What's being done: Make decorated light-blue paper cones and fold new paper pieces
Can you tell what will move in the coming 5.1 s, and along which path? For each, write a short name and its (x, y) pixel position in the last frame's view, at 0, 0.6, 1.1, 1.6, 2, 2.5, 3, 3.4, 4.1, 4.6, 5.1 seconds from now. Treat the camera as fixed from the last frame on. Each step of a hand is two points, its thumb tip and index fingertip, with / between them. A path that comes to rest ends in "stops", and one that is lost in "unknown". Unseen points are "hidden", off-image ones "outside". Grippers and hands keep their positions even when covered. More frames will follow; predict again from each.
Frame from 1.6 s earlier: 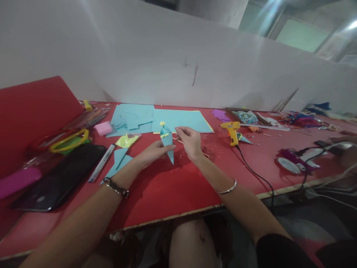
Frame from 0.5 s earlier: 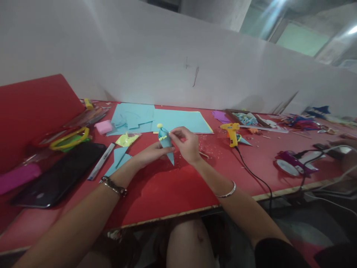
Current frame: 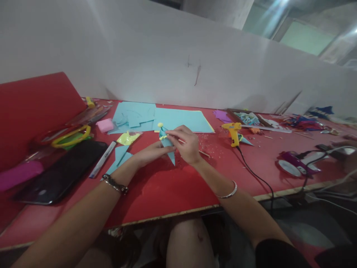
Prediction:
light-blue paper cone with yellow trim: (167, 142) (166, 143) (166, 142) (166, 142) (166, 140) (176, 135) (173, 146) (175, 150) stops
thin wooden stick: (178, 140) (179, 140) (179, 141) (177, 138) (175, 137) (169, 135) (175, 139) hidden hidden hidden hidden
left hand: (176, 148)/(175, 151) (174, 149)/(177, 146) (175, 149)/(178, 148) (176, 148)/(179, 147) (175, 147)/(180, 143) (167, 143)/(166, 142) (167, 140)/(171, 131) stops
right hand: (169, 136)/(163, 134) (169, 136)/(167, 135) (172, 137)/(168, 137) (171, 136)/(165, 135) (165, 143)/(166, 124) (176, 130)/(176, 126) (172, 141)/(175, 140) (169, 138)/(165, 136) (165, 142)/(162, 142) (166, 141)/(165, 143) (174, 130)/(173, 131)

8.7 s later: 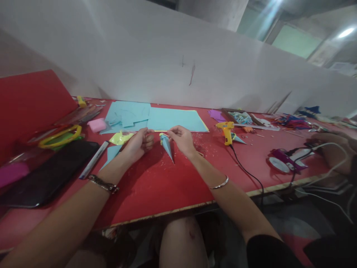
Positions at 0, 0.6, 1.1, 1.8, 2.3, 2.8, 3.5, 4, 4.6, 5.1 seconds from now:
light-blue paper cone with yellow trim: (166, 145) (166, 145) (166, 145) (166, 145) (166, 145) (166, 145) (167, 146) (166, 141) (164, 132) (163, 131)
left hand: (150, 130)/(152, 133) (150, 130)/(151, 134) (150, 130)/(153, 134) (151, 131)/(153, 134) (152, 131)/(154, 134) (153, 133)/(154, 135) (169, 153)/(160, 158) (172, 152)/(164, 149) (168, 143)/(162, 141) (165, 136)/(160, 139)
right hand: (167, 130)/(169, 133) (169, 130)/(167, 131) (168, 131)/(166, 132) (167, 131)/(164, 136) (165, 132)/(163, 137) (165, 132)/(162, 137) (164, 136)/(164, 139) (169, 129)/(168, 132) (172, 124)/(170, 129) (172, 125)/(169, 127)

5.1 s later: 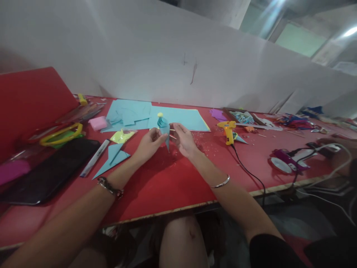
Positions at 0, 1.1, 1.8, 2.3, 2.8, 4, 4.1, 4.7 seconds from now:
light-blue paper cone with yellow trim: (165, 130) (159, 135) (163, 141) (162, 141) (162, 140) (162, 139) (162, 138) (166, 138)
left hand: (167, 134)/(161, 138) (167, 135)/(160, 142) (170, 139)/(167, 143) (170, 139)/(170, 142) (171, 140)/(172, 141) (170, 142)/(171, 142) (170, 140)/(171, 142) (170, 143)/(168, 144)
right hand: (173, 124)/(170, 126) (170, 128)/(170, 124) (164, 132)/(158, 131) (164, 132)/(158, 130) (165, 131)/(162, 132) (167, 130)/(166, 129) (168, 128)/(166, 126) (164, 135)/(164, 128)

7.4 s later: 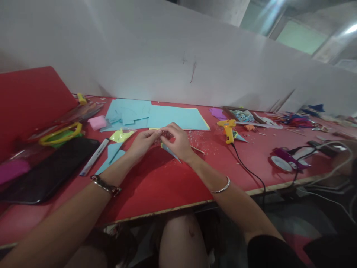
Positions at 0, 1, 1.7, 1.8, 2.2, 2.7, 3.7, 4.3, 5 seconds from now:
small strip of yellow clay: (160, 130) (148, 127) (159, 129) (158, 129) (159, 129) (159, 129) (159, 136) (161, 137) (164, 137)
left hand: (161, 131)/(161, 140) (149, 125)/(152, 124) (150, 128)/(152, 126) (151, 128)/(152, 126) (153, 128)/(153, 128) (154, 128)/(155, 128) (158, 134)/(161, 136) (159, 138)/(163, 140) (160, 137)/(164, 139)
right hand: (161, 136)/(158, 135) (173, 123)/(168, 125) (173, 124)/(166, 128) (169, 127)/(166, 129) (169, 127)/(166, 130) (167, 129)/(165, 129) (164, 137)/(161, 137) (165, 140)/(162, 141) (166, 138)/(165, 139)

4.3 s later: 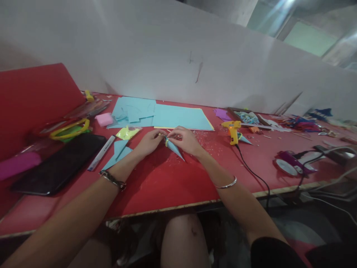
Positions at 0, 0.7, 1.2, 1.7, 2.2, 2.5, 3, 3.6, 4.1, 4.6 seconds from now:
small strip of yellow clay: (166, 136) (168, 136) (167, 129) (165, 128) (165, 128) (169, 129) stops
left hand: (164, 136)/(168, 139) (165, 135)/(169, 138) (162, 132)/(168, 129) (164, 136)/(171, 127) (167, 131)/(172, 128) (167, 130)/(172, 130) (169, 131)/(166, 137) (162, 126)/(158, 134) (163, 129)/(167, 130) (161, 128)/(164, 130)
right hand: (170, 139)/(167, 139) (171, 136)/(169, 138) (170, 132)/(168, 132) (165, 136)/(161, 137) (168, 132)/(167, 134) (174, 126)/(172, 127) (169, 131)/(166, 132) (174, 126)/(175, 127) (175, 126)/(174, 126) (173, 128)/(174, 130)

